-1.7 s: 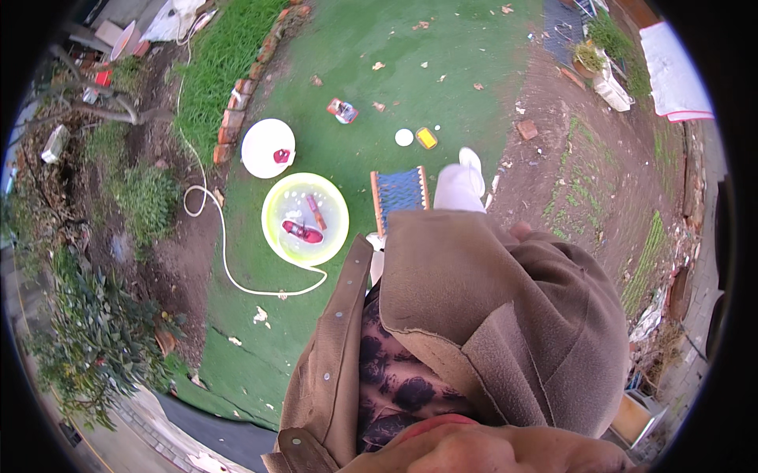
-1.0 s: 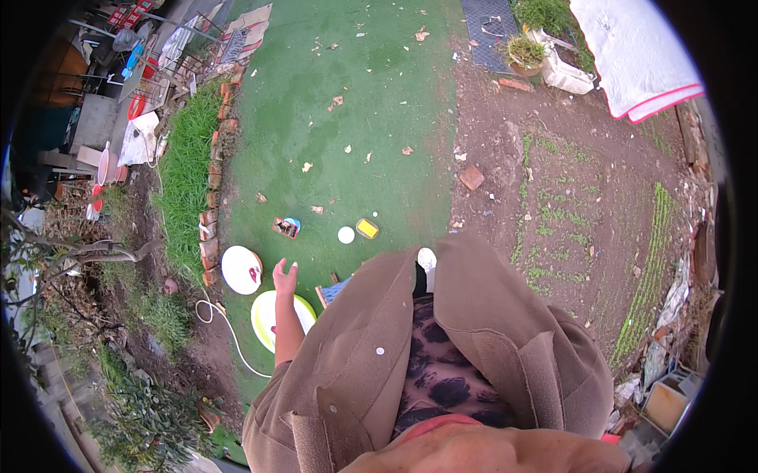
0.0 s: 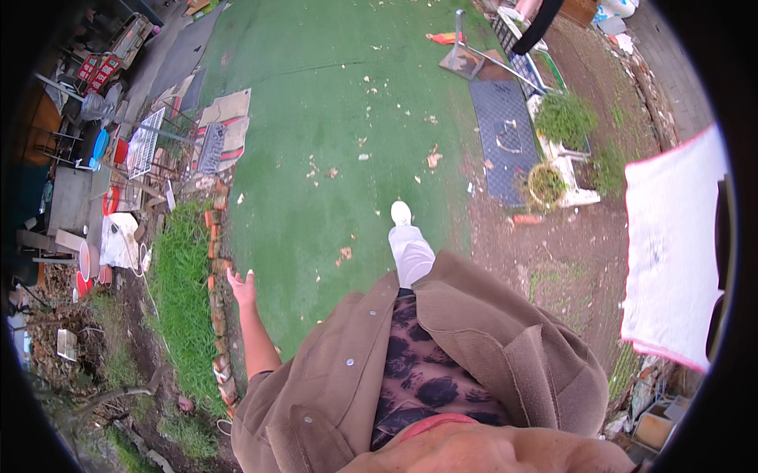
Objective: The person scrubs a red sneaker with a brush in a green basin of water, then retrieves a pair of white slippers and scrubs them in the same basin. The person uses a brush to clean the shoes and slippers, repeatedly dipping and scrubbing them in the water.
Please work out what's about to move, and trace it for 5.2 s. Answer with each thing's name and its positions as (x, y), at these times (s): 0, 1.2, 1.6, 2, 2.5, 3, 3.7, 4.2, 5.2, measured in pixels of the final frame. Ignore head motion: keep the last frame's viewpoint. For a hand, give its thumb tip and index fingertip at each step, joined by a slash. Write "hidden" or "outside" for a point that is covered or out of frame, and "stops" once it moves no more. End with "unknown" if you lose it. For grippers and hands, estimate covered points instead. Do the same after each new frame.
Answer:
left hand: (252, 273)/(229, 271) (205, 103)/(191, 110) (220, 90)/(216, 100) (180, 54)/(179, 58) (190, 44)/(192, 47) (168, 41)/(169, 43) (161, 29)/(161, 32) (159, 17)/(160, 18) (161, 10)/(161, 13)
right hand: (508, 304)/(511, 307) (369, 52)/(374, 53) outside (293, 8)/(295, 9) outside outside outside outside outside

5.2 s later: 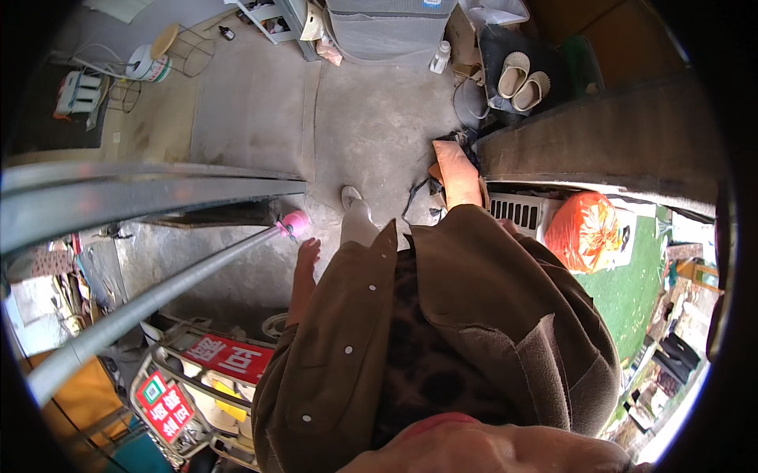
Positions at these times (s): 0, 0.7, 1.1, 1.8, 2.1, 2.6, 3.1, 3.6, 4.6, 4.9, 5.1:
white perforated slipper: (513, 74) (513, 74) (517, 72) (391, 76) (379, 104) (393, 113) (390, 113) (346, 86) (338, 87) stops
white perforated slipper: (532, 91) (532, 91) (539, 83) (406, 78) (399, 106) (396, 124) (393, 121) (359, 96) (351, 98) (336, 100) (332, 97)
white cloth rag: hidden hidden hidden hidden hidden hidden hidden hidden (492, 137) (498, 158) (485, 200)
left hand: (318, 240)/(315, 238) (301, 156)/(299, 156) (325, 107)/(323, 109) (387, 107)/(379, 91) (387, 136)/(391, 128) (386, 145)/(387, 142) (373, 134)/(373, 131) (348, 96)/(347, 93) (328, 105)/(327, 101) (316, 104)/(317, 100) (316, 96)/(317, 93)
right hand: (488, 225)/(490, 229) (493, 172)/(494, 177) (520, 103)/(532, 112) (409, 112)/(410, 114) (395, 140)/(396, 142) (393, 145)/(393, 146) (472, 150)/(477, 146) (489, 136)/(493, 134) (505, 154)/(505, 156) (517, 187)/(518, 189) (487, 248)/(494, 247)

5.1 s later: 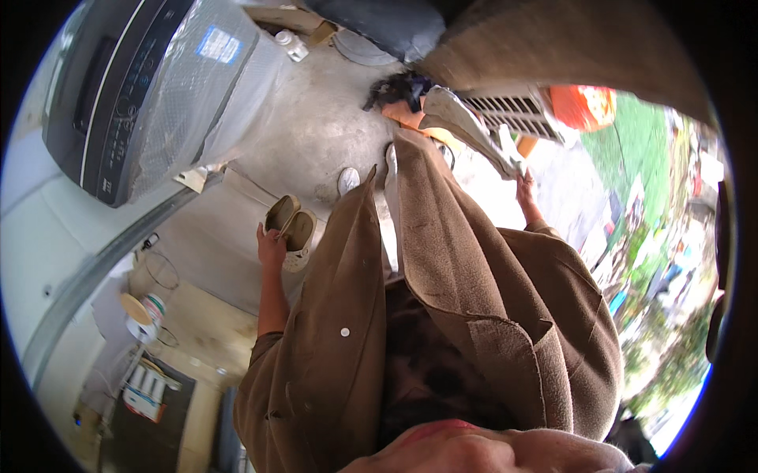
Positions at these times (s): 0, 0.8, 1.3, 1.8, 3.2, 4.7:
white perforated slipper: (281, 214) (451, 153) (602, 194) (605, 152) (641, 120) hidden
white perforated slipper: (298, 236) (439, 180) (586, 210) (594, 162) (638, 128) hidden
white cloth rag: (471, 130) (464, 248) (502, 242) (513, 248) (580, 213) (630, 195)
left hand: (282, 238)/(279, 235) (433, 163)/(433, 156) (592, 196)/(594, 194) (597, 154)/(599, 149) (640, 125)/(639, 121) (661, 128)/(660, 125)
right hand: (514, 170)/(516, 161) (505, 281)/(503, 280) (558, 278)/(557, 275) (547, 283)/(544, 284) (618, 215)/(616, 217) (655, 198)/(654, 199)

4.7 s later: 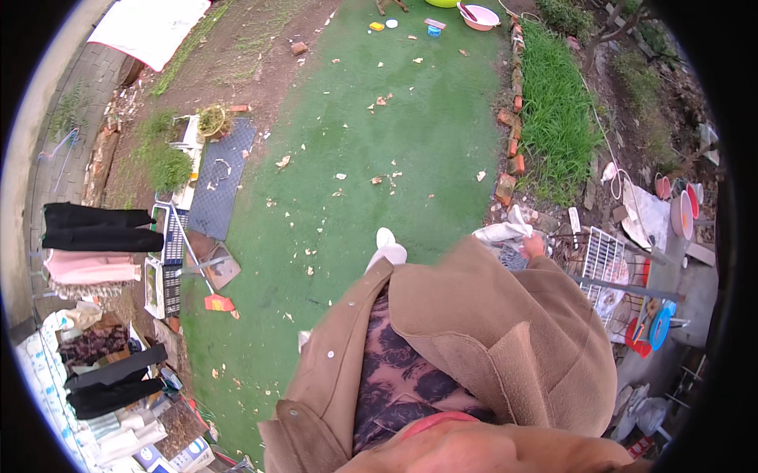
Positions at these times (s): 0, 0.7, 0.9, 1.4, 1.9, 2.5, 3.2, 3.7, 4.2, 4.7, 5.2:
white perforated slipper: hidden (272, 139) (278, 141) (273, 30) (294, 23) outside outside outside outside outside outside
white perforated slipper: hidden (288, 145) (290, 140) (285, 38) (305, 27) outside outside outside outside outside outside
white cloth rag: (506, 228) (486, 155) (484, 128) (492, 76) (478, 42) (470, 36) stops
folding stool with blue woven seat: (391, 4) (391, 4) (391, 4) (391, 4) (391, 4) (391, 4) (391, 4) (391, 4) (391, 4) outside outside
left hand: (320, 338)/(314, 342) (280, 150)/(275, 156) (288, 142)/(282, 150) (278, 37)/(272, 40) (298, 27)/(292, 29) outside/(300, 0) outside outside outside outside outside
right hand: (521, 235)/(522, 233) (485, 115)/(485, 117) (482, 84)/(484, 87) (495, 31)/(497, 35) (473, 2)/(478, 4) outside outside outside outside outside outside

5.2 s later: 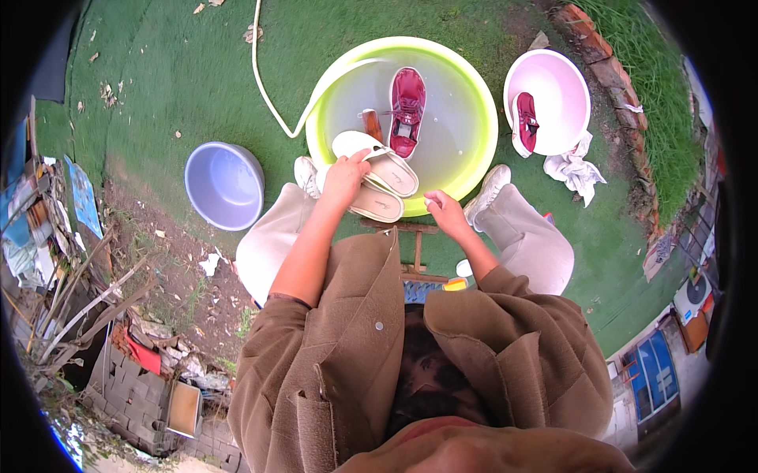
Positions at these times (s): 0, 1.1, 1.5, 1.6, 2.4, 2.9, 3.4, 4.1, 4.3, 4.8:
white perforated slipper: (377, 163) (408, 241) (392, 197) (389, 187) (387, 164) (383, 178) (373, 173) (360, 193) (352, 198) (370, 234)
white perforated slipper: (367, 200) (378, 149) (369, 140) (365, 139) (349, 136) (343, 138) (344, 141) (351, 139) stops
wooden scrub brush: (372, 124) (372, 124) (372, 124) (372, 124) (372, 124) (372, 124) (372, 124) (372, 124) (351, 89) (403, 106)
left hand: (360, 178)/(364, 174) (385, 174)/(372, 141) (387, 165)/(372, 131) (384, 163)/(368, 129) (374, 144)/(366, 119) (385, 150)/(383, 120) (386, 155)/(380, 124) (387, 149)/(374, 129) (388, 155)/(383, 136) (379, 150)/(370, 128)
right hand: (428, 202)/(428, 197) (421, 163)/(433, 135) (400, 150)/(403, 128) (396, 147)/(397, 126) (395, 143)/(393, 131) (408, 132)/(411, 122) (395, 139)/(399, 131) (379, 95)/(383, 87) (357, 97)/(356, 87) (419, 106)/(423, 84)

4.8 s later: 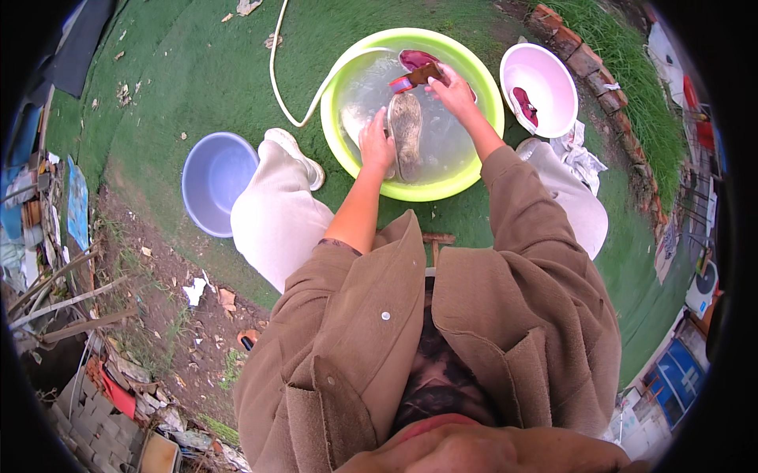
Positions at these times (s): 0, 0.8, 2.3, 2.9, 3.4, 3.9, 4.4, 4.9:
white perforated slipper: (405, 132) (427, 147) (387, 99) stops
wooden scrub brush: (416, 78) (444, 166) (463, 115) (427, 143) (420, 144) (415, 137) (441, 119) (428, 130)
red sneaker: (429, 65) (429, 65) (435, 103) (424, 118) (414, 129) (415, 130) (428, 123) (433, 132)
left hand: (391, 137)/(382, 112) (423, 149)/(397, 147) (420, 122)/(425, 125) (402, 129)/(423, 134) (395, 131)/(415, 131) (400, 130)/(418, 130) (426, 137)/(426, 133) (404, 127)/(432, 133)
right hand: (429, 81)/(430, 65) (452, 173)/(457, 165) (448, 128)/(450, 136) (440, 161)/(440, 140) (432, 164)/(431, 145) (428, 160)/(428, 140) (449, 144)/(454, 125) (437, 148)/(438, 132)

